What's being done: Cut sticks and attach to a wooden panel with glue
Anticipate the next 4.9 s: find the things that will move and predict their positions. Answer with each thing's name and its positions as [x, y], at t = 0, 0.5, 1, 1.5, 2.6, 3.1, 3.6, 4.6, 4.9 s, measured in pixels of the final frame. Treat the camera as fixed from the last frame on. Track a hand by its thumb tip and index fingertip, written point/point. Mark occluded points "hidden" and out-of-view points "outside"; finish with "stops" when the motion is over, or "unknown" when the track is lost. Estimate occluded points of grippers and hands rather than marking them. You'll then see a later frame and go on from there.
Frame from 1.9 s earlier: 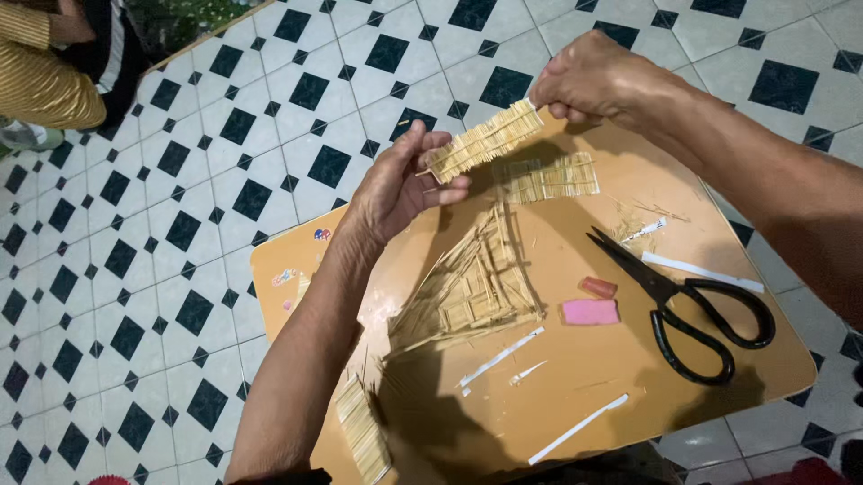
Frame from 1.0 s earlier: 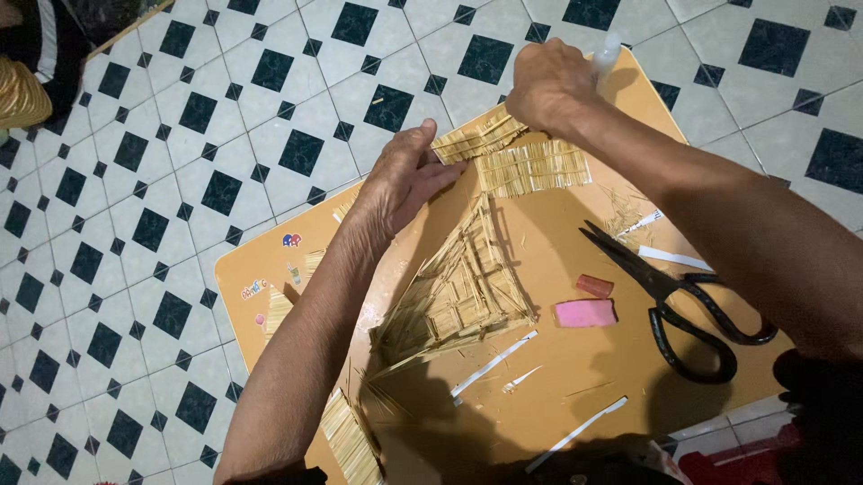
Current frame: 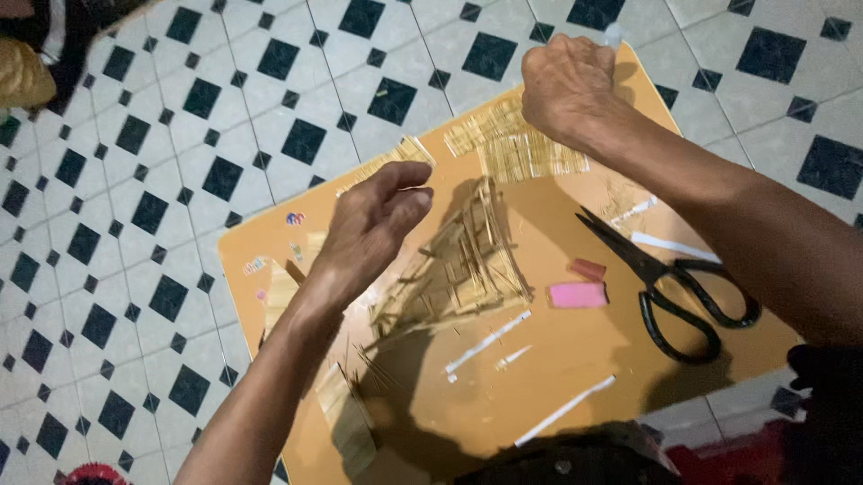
small reddish-brown block: [587, 268] [587, 268] [589, 210] [592, 142] hidden hidden hidden hidden hidden
left hand: [421, 199]/[430, 174] [420, 415]/[421, 388] [490, 452]/[496, 427] [454, 385]/[470, 367] [386, 239]/[391, 204] [398, 230]/[413, 190] [405, 227]/[408, 192] [406, 222]/[410, 197] [411, 223]/[408, 202]
right hand: [550, 94]/[542, 82] [637, 282]/[634, 262] [596, 254]/[608, 274] [584, 153]/[581, 148] [509, 98]/[494, 101] [510, 98]/[499, 109] [508, 91]/[504, 87] [498, 104]/[490, 111] [506, 107]/[489, 112]

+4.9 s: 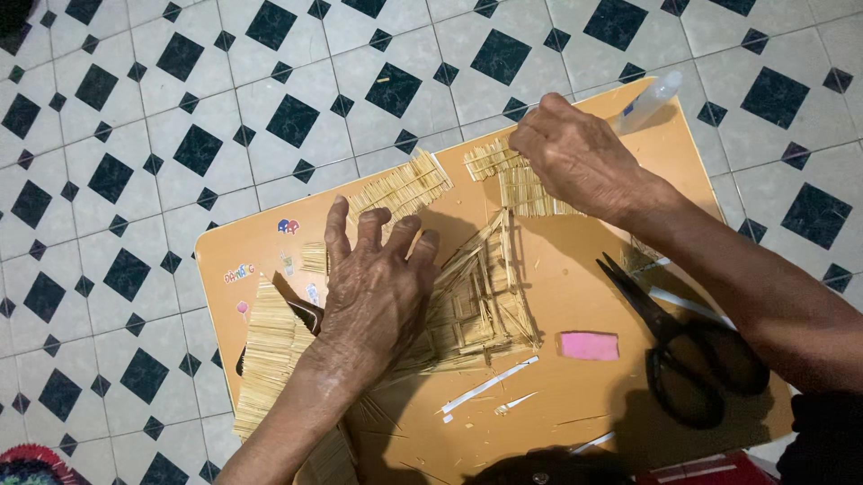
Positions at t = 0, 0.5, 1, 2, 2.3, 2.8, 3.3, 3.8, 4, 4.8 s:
left hand: [427, 260]/[425, 236] [420, 258]/[424, 238] [425, 272]/[426, 242] [425, 275]/[424, 244] [420, 265]/[418, 249] [414, 270]/[417, 246] [406, 280]/[413, 254] [413, 322]/[416, 283] [431, 397]/[425, 366] [409, 427]/[407, 391]
right hand: [537, 140]/[519, 142] [524, 148]/[509, 145] [507, 154]/[511, 161] [498, 156]/[499, 161] [515, 136]/[499, 147] [510, 141]/[493, 148] [500, 155]/[492, 155] [495, 141]/[493, 142] [505, 130]/[486, 125] [490, 144]/[476, 141]

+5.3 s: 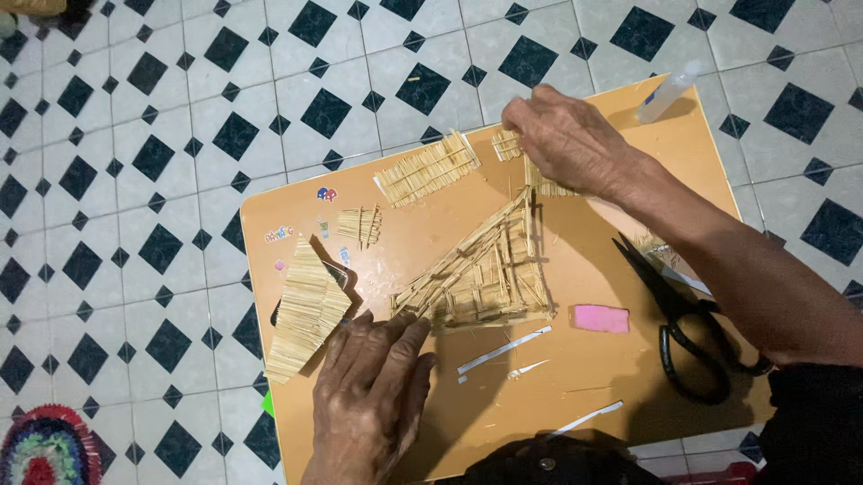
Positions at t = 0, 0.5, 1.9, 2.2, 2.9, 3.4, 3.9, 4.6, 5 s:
left hand: [427, 351]/[427, 319] [420, 358]/[423, 327] [442, 393]/[439, 361] [424, 397]/[420, 364] [420, 396]/[417, 366] [416, 398]/[412, 364] [404, 402]/[402, 370] [396, 413]/[397, 381] [392, 402]/[389, 375]
right hand: [527, 130]/[516, 122] [542, 112]/[535, 102] [461, 155]/[457, 145] [441, 162]/[443, 160] [442, 156]/[439, 146] [451, 159]/[451, 169] [405, 163]/[401, 180] [403, 181]/[403, 191] [562, 67]/[580, 71]

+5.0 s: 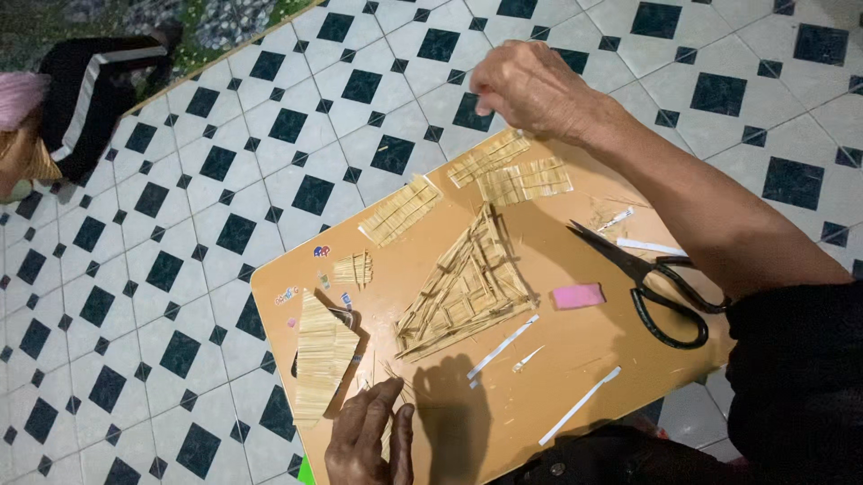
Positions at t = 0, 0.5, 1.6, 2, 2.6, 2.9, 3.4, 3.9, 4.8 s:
left hand: [406, 404]/[399, 381] [423, 389]/[418, 366] [494, 149]/[500, 132] [487, 145]/[501, 131] [491, 151]/[502, 133] [496, 153]/[503, 134] [498, 151]/[502, 135] [494, 146]/[503, 134] [473, 132]/[484, 128]
right hand: [474, 104]/[487, 103] [517, 137]/[506, 138] [537, 126]/[541, 128] [530, 135]/[530, 136] [527, 134]/[527, 137] [524, 133]/[527, 138] [524, 128]/[524, 136] [514, 126]/[513, 135] [542, 114]/[541, 121]

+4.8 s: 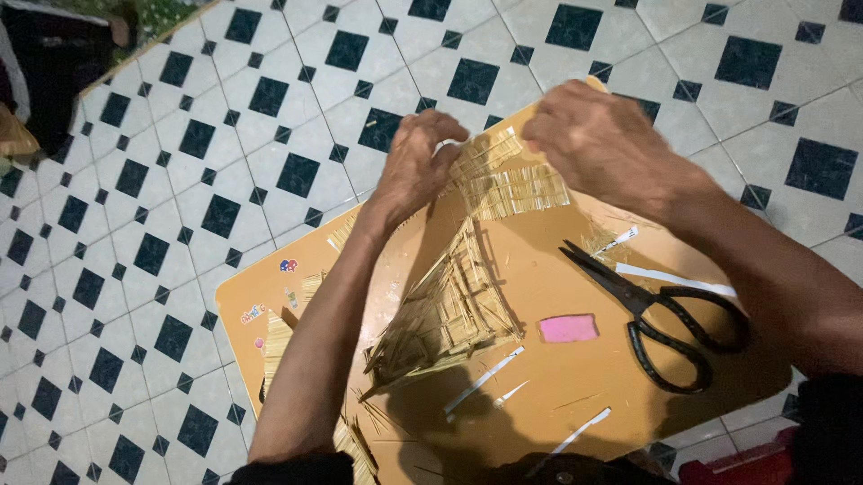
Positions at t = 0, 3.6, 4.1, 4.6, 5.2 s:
right hand: [535, 134]/[534, 140] [616, 188]/[602, 170] [615, 181]/[602, 166] [603, 197]/[588, 181] [574, 187]/[565, 185]

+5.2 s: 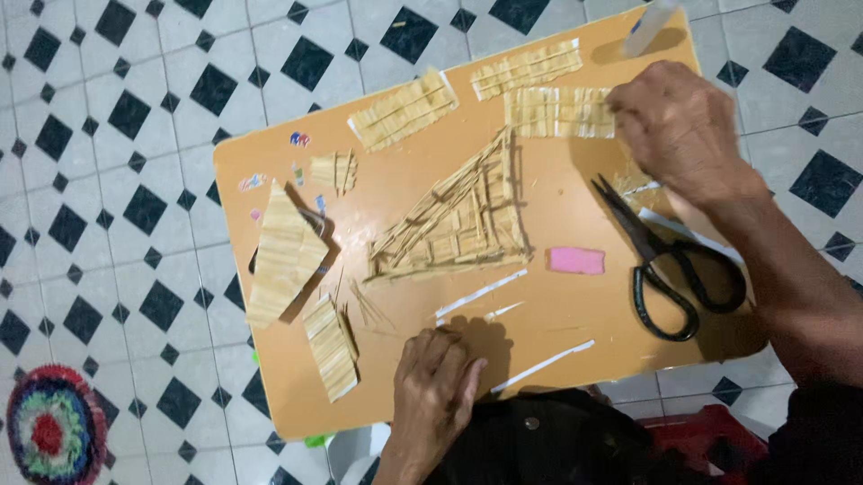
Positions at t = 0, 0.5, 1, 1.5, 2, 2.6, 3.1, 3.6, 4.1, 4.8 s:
left hand: [481, 357]/[467, 361] [508, 329]/[499, 322] [514, 323]/[508, 315] [513, 319]/[503, 316] [512, 320]/[506, 313] [513, 317]/[506, 311] [476, 242]/[466, 252] [487, 103]/[490, 105] [500, 120]/[504, 109] [512, 116]/[503, 112]
right hand: [620, 106]/[611, 102] [573, 104]/[580, 118] [572, 120]/[576, 122] [572, 116]/[574, 123] [535, 111]/[549, 116] [534, 110]/[549, 118] [558, 101]/[558, 108] [559, 111]/[569, 117] [539, 115]/[551, 113] [538, 125]/[546, 115]

